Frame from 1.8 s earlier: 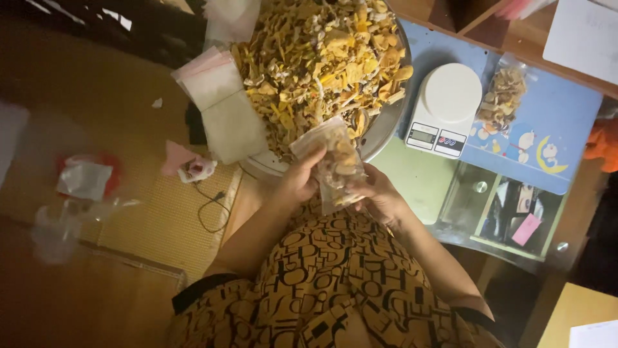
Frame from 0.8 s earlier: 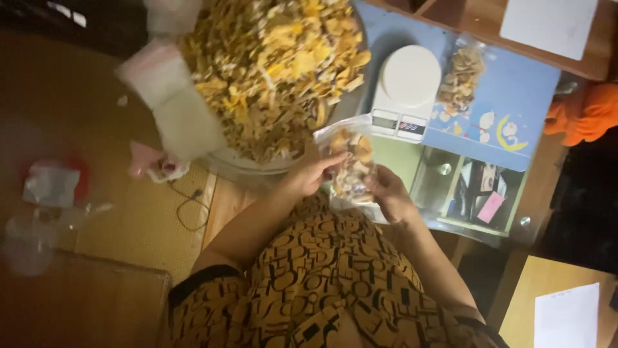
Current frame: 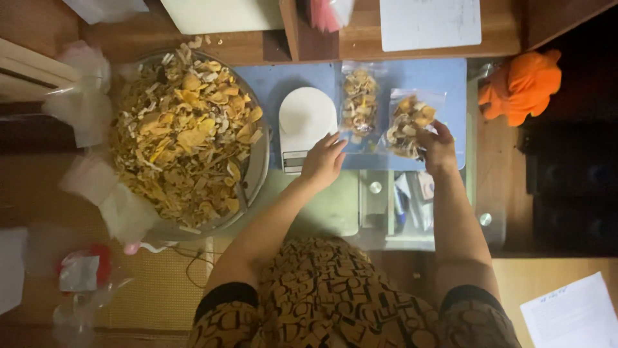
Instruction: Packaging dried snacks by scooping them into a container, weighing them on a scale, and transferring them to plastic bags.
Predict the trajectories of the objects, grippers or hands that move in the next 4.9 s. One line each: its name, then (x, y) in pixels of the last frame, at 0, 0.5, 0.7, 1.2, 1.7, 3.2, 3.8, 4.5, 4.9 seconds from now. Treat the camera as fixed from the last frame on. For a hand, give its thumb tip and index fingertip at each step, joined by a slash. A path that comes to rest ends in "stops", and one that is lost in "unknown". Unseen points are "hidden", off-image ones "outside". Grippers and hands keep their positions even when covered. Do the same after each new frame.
filled zip bag of dried snacks: (411, 124) (403, 102) (394, 98) (399, 96) (410, 100) stops
bundle of empty zip bags: (109, 198) (109, 198) (109, 198) (109, 198) (109, 198) (120, 173) (113, 185) (97, 188) (95, 195)
left hand: (344, 155)/(347, 142) (368, 125)/(370, 101) (370, 127)/(367, 101) (377, 128)/(373, 100) (260, 226)/(260, 220) (134, 185)/(117, 167) (128, 176)/(118, 174) (130, 183)/(116, 178) (133, 184)/(119, 184)
right hand: (420, 131)/(429, 121) (388, 121)/(407, 97) (379, 118)/(396, 94) (384, 115)/(405, 86) (328, 180)/(330, 166) (146, 199)/(143, 192) (158, 209)/(160, 208) (149, 208)/(151, 204) (147, 206)/(154, 205)

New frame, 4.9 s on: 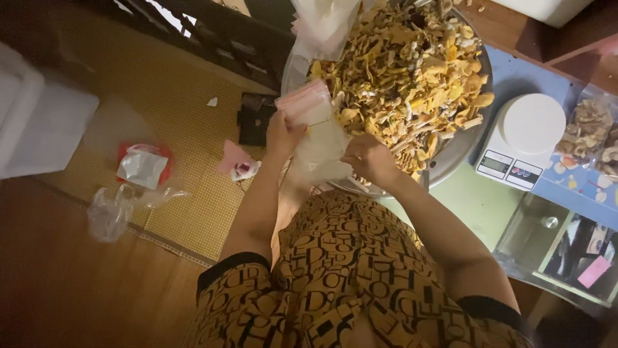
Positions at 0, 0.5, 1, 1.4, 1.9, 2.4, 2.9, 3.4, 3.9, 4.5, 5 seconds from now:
bundle of empty zip bags: (314, 130) (322, 136) (327, 140) (329, 142) (332, 141) (342, 139) stops
clear zip bag with pink seal: hidden (333, 146) (347, 125) (349, 130) (393, 101) (487, 162) (448, 202) (432, 183) (400, 202) (403, 201) (381, 215)
left hand: (306, 128)/(289, 122) (306, 133)/(288, 130) (303, 128)/(294, 131) (310, 132)/(291, 117) (312, 129)/(293, 121) (297, 132)/(284, 126) (411, 202)/(414, 193) (405, 194)/(403, 200) (441, 208)/(433, 212) (403, 219)/(405, 210) (382, 213)/(384, 206)
right hand: (343, 159)/(349, 160) (358, 146)/(357, 146) (385, 130)/(381, 132) (373, 137)/(378, 132) (428, 126)/(433, 126) (545, 168)/(547, 169) (492, 174)/(490, 169) (463, 178)/(475, 157) (431, 230)/(430, 211) (437, 202)/(435, 198) (415, 198)/(423, 176)

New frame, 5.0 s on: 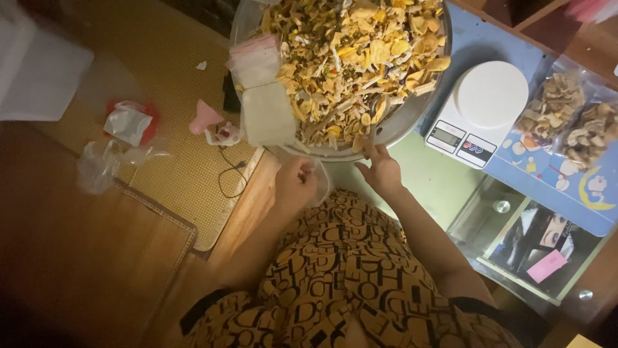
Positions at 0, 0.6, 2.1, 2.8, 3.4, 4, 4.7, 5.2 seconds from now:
metal spoon: (374, 126) (374, 126) (378, 110) (376, 108) (381, 112) (383, 108) (396, 119) (367, 127)
right hand: (356, 166)/(364, 144) (358, 158)/(362, 147) (377, 135)/(381, 126) (372, 144)/(365, 139) (367, 139)/(369, 135) (375, 132)/(366, 122) (422, 107)/(426, 110) (390, 114)/(390, 108)

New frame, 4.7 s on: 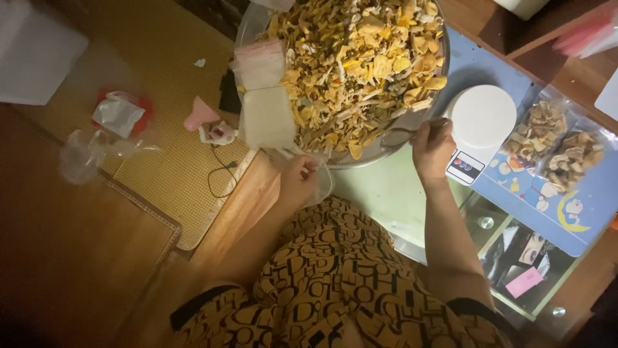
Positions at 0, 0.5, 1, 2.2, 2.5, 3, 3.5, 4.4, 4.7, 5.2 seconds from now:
clear zip bag with pink seal: (312, 176) (313, 177) (319, 177) (323, 171) stops
metal spoon: (406, 134) (377, 138) (390, 132) (393, 143) (384, 133) (389, 121) (391, 118) (390, 137) (372, 133) (379, 127)
left hand: (312, 173)/(317, 167) (313, 173)/(318, 167) (319, 170)/(322, 162) (321, 158)/(320, 151) (321, 163)/(320, 156) (321, 166)/(321, 158) (326, 162)/(327, 154) (320, 164)/(320, 156) stops
right hand: (423, 123)/(427, 126) (391, 127)/(392, 122) (401, 117)/(405, 118) (412, 133)/(415, 121) (401, 123)/(402, 116) (411, 116)/(413, 118) (415, 115)/(418, 113) (405, 133)/(404, 125) (387, 125)/(384, 120) (392, 121)/(396, 122)

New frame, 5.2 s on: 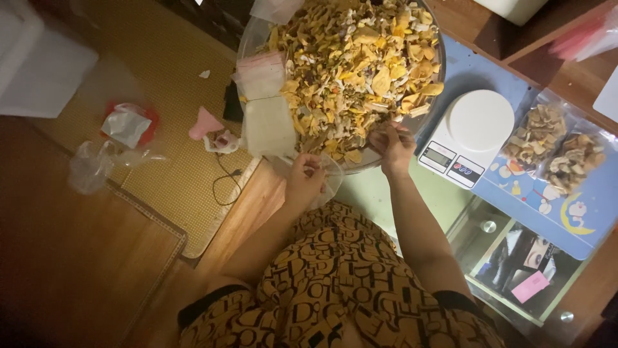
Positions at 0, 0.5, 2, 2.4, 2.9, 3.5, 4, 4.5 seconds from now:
clear zip bag with pink seal: (323, 179) (327, 177) (313, 173) (318, 175) (331, 170) (334, 170) (317, 178) (323, 178)
metal spoon: (377, 132) (384, 124) (361, 149) (374, 138) (388, 131) (381, 144) (369, 142) (375, 132)
left hand: (320, 171)/(320, 164) (324, 167)/(324, 159) (306, 163)/(302, 158) (307, 167)/(304, 157) (326, 156)/(325, 147) (325, 156)/(324, 147) (303, 171)/(302, 160) (315, 169)/(312, 159)
right hand: (390, 126)/(394, 127) (400, 120)/(402, 119) (376, 141)/(373, 137) (386, 132)/(389, 130) (403, 125)/(407, 123) (400, 150)/(395, 149) (390, 133)/(385, 135) (393, 124)/(394, 131)

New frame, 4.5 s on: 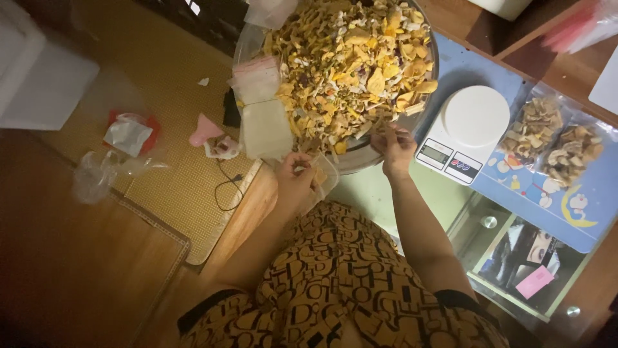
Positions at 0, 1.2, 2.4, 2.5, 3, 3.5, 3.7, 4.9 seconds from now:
clear zip bag with pink seal: (321, 180) (327, 176) (326, 177) (328, 176) (328, 178) (320, 175) (315, 171) (463, 116)
metal spoon: (372, 132) (383, 143) (388, 120) (386, 125) (340, 165) (374, 146) (372, 140) (372, 140)
left hand: (313, 171)/(310, 162) (320, 161)/(318, 153) (320, 167)/(319, 157) (322, 166)/(318, 156) (323, 162)/(321, 154) (288, 160)/(292, 134) (300, 159)/(303, 132) (355, 195)/(364, 167)
right hand: (389, 124)/(391, 131) (406, 148)/(403, 145) (409, 117)/(411, 116) (411, 119)/(413, 119) (354, 175)/(351, 179) (385, 148)/(384, 144) (380, 158)/(387, 151) (476, 146)/(476, 138)

